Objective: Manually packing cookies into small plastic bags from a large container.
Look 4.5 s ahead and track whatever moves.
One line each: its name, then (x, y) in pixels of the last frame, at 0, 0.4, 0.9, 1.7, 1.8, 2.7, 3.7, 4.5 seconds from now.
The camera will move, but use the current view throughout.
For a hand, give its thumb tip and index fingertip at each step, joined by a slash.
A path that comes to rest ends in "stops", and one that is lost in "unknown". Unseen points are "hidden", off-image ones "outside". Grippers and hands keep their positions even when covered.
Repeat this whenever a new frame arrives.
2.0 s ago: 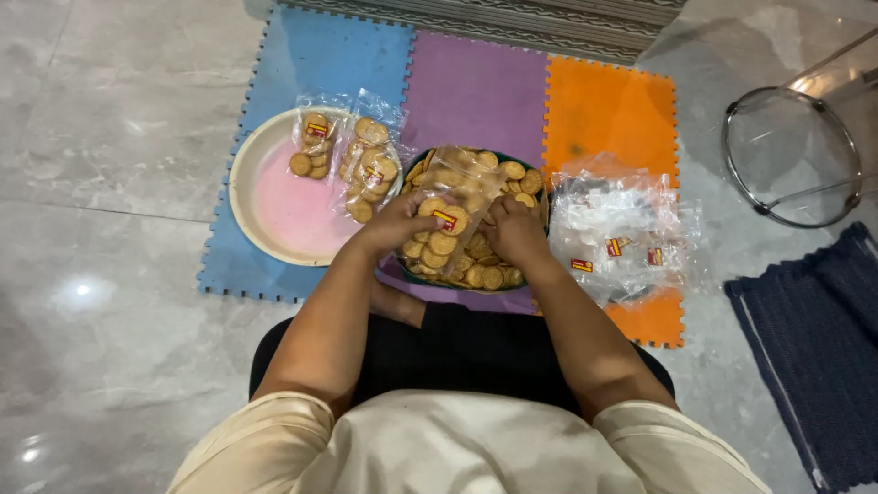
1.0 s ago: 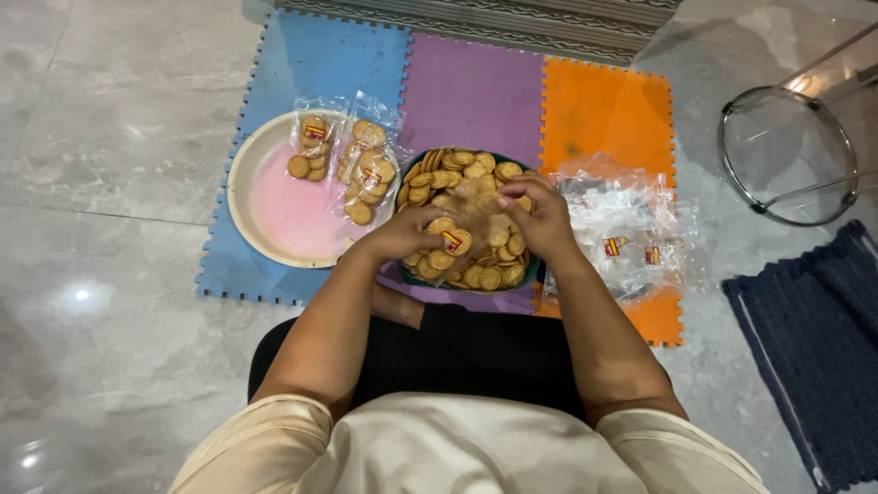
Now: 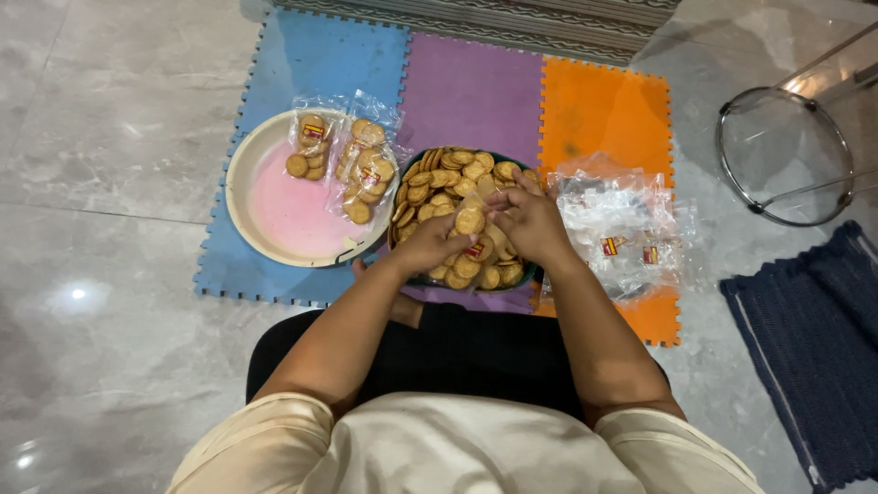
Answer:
clear plastic bag with red and yellow label: (473, 242) (443, 214) (449, 221) (452, 233) (452, 237) (456, 243) (460, 254) (460, 255)
round golden cookie: (469, 220) (432, 192) (439, 197) (447, 213) (449, 216) (457, 224) (457, 237) hidden
round golden cookie: hidden hidden hidden (510, 180) (508, 185) (487, 230) (477, 248) (479, 247)
left hand: (469, 244)/(475, 229) (437, 217)/(441, 205) (440, 223)/(445, 213) (446, 235)/(450, 227) (447, 237)/(452, 228) (452, 245)/(459, 229) (470, 254)/(472, 238) (469, 236)/(477, 235)
right hand: (489, 217)/(490, 206) (511, 212)/(504, 196) (497, 239)/(491, 221) (521, 186)/(527, 172) (518, 189)/(524, 173) (494, 222)/(484, 220) (484, 245)/(481, 233) (494, 240)/(493, 232)

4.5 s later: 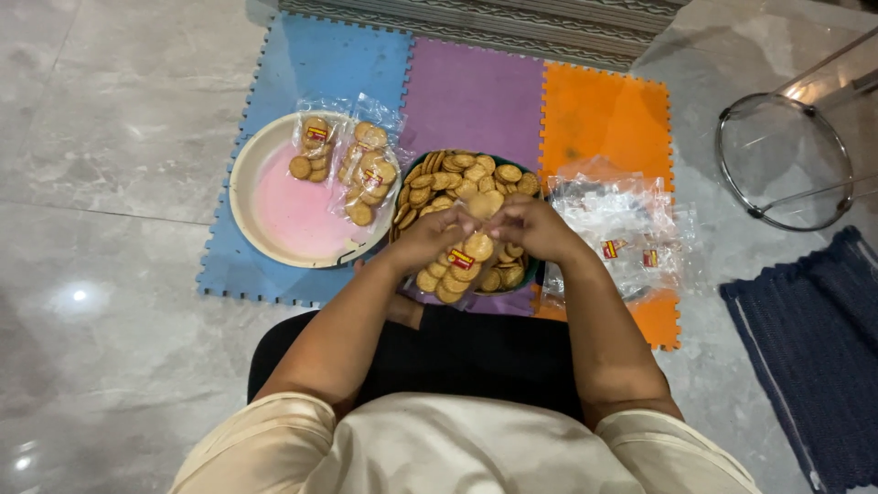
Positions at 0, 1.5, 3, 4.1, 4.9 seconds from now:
left hand: (469, 234)/(476, 233) (440, 197)/(444, 204) (454, 193)/(461, 206) (446, 182)/(460, 204) (448, 186)/(458, 211)
right hand: (493, 239)/(492, 231) (490, 212)/(486, 217) (482, 198)/(485, 212) (507, 183)/(486, 208) (481, 197)/(489, 222)

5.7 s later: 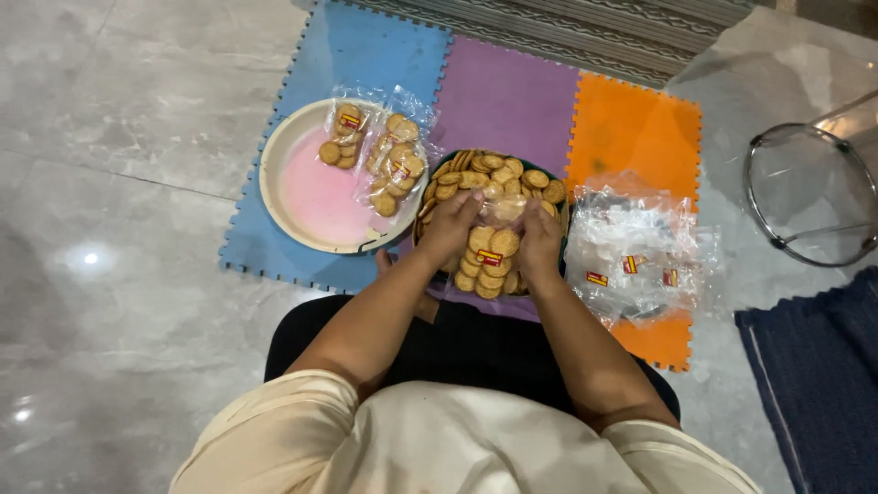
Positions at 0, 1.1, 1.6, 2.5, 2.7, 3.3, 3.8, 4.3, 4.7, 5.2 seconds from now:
clear plastic bag with red and yellow label: (490, 251) (504, 221) (331, 111) (309, 141) (307, 145) (307, 149) (323, 150) stops
clear plastic bag with red and yellow label: (599, 273) (599, 273) (599, 273) (599, 273) (599, 273) (599, 273) (598, 270) (652, 252) (516, 232) (496, 251)
round golden cookie: (505, 243) (530, 216) (345, 93) hidden hidden hidden hidden hidden hidden hidden
left hand: (475, 195)/(484, 203) (475, 235)/(476, 219) (308, 141)/(299, 129) (312, 171)/(282, 162) (322, 177)/(296, 165) (331, 177)/(315, 157) (463, 190)/(468, 168) (497, 222)/(520, 248) (475, 213)/(515, 224) (473, 197)/(505, 206)
right hand: (536, 199)/(519, 225) (575, 194)/(570, 210) (530, 211)/(528, 208) (534, 216)/(530, 218) (539, 218)/(538, 218) (599, 269)/(631, 234) (592, 258)/(615, 214) (658, 236)/(650, 227) (469, 284)/(475, 282) (472, 304)/(465, 254)

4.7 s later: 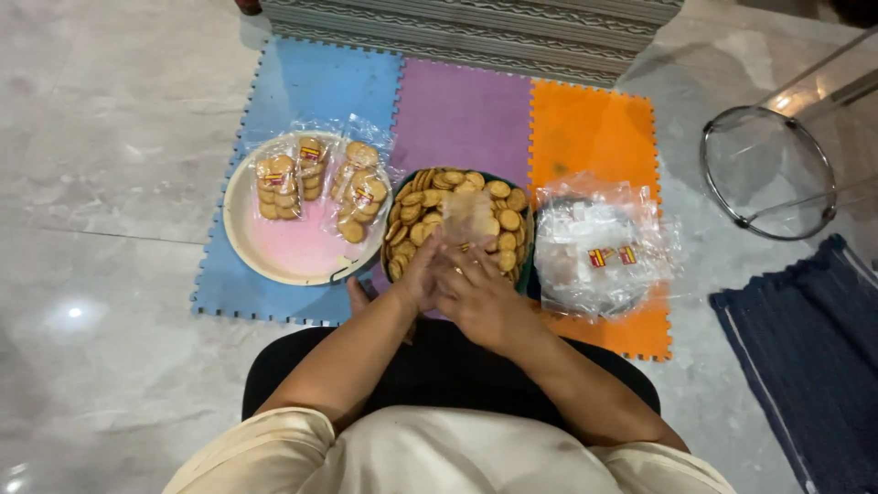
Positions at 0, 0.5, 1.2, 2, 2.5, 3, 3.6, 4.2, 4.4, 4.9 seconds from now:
clear plastic bag with red and yellow label: (464, 247) (443, 268) (446, 295) (489, 289) (452, 251) (403, 212) (420, 229) (422, 234) stops
left hand: (436, 230)/(478, 236) (427, 216)/(460, 221) (464, 276)/(485, 261) (469, 284)/(487, 258) (436, 213)/(469, 219) (368, 178)/(408, 179) (395, 191)/(432, 199) (406, 196)/(438, 205) stops
right hand: (432, 301)/(439, 299) (439, 320)/(426, 272) (475, 301)/(486, 288) (518, 291)/(526, 289) (479, 221)/(479, 205) (454, 248)/(459, 221) (465, 265)/(462, 248) (476, 260)/(474, 254) (475, 252)/(471, 248) (465, 250)/(465, 238)

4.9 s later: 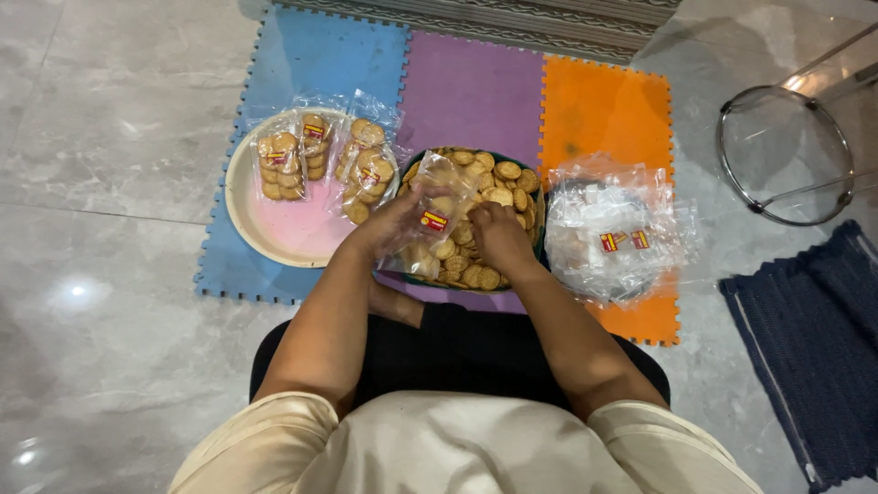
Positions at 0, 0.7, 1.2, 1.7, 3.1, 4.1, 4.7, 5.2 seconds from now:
clear plastic bag with red and yellow label: (432, 220) (440, 231) (453, 248) (471, 259) (437, 216) (449, 235) stops
round golden cookie: hidden (507, 178) (477, 218) (484, 249) (427, 199) (442, 222) (447, 227) (449, 226)
left hand: (417, 180)/(450, 186) (431, 190)/(463, 199) (461, 238)/(470, 215) (471, 263)/(481, 234) (439, 216)/(439, 185) (448, 241)/(459, 214) stops
right hand: (474, 230)/(473, 219) (519, 185)/(528, 163) (485, 224)/(489, 200) (497, 243)/(499, 227) (486, 241)/(488, 217) (490, 211)/(486, 200) (485, 243)/(477, 224) (486, 221)/(480, 197)

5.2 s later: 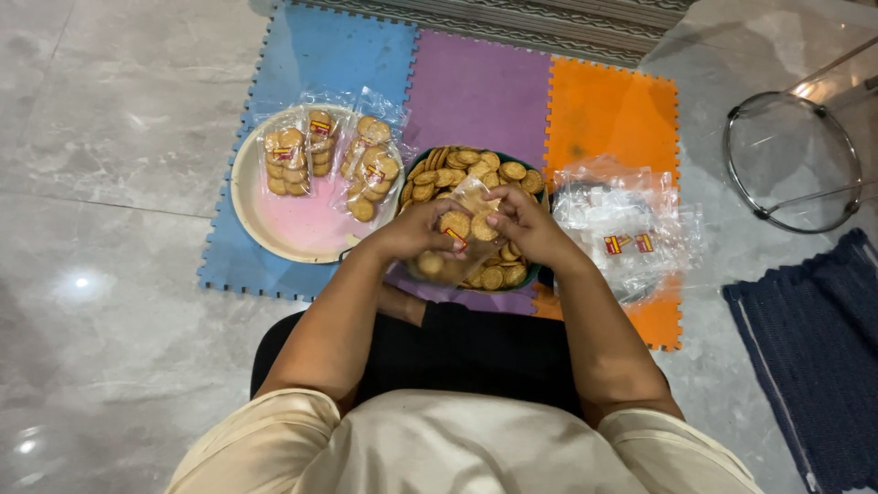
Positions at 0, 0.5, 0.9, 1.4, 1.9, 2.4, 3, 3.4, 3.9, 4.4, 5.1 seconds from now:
clear plastic bag with red and yellow label: (458, 236) (469, 193) (474, 204) (476, 205) (481, 207) (470, 205) (482, 209) (475, 209) (475, 206) (474, 205) (471, 214)
round golden cookie: (454, 225) (478, 175) (473, 192) (474, 191) (473, 196) (449, 197) (457, 202) (454, 198) (456, 194) (446, 193) (440, 205)
round golden cookie: (484, 226) (498, 196) (481, 214) (480, 212) (484, 214) (461, 220) (469, 225) (458, 223) (457, 222) (452, 221) (442, 233)
left hand: (452, 241)/(464, 212) (419, 193)/(435, 162) (444, 207)/(443, 186) (446, 212)/(443, 184) (459, 213)/(458, 185) (446, 210)/(443, 182) (451, 213)/(455, 182) (448, 206)/(450, 188) (445, 208)/(447, 197) (447, 211)/(449, 200) (454, 218)/(453, 205)
right hand: (491, 220)/(486, 196) (508, 195)/(518, 179) (504, 223)/(506, 214) (495, 214)/(497, 200) (504, 225)/(498, 196) (488, 224)/(480, 209) (510, 233)/(492, 208) (504, 234)/(487, 210) (472, 234)/(477, 206) (475, 234)/(479, 197) (484, 248)/(481, 208)

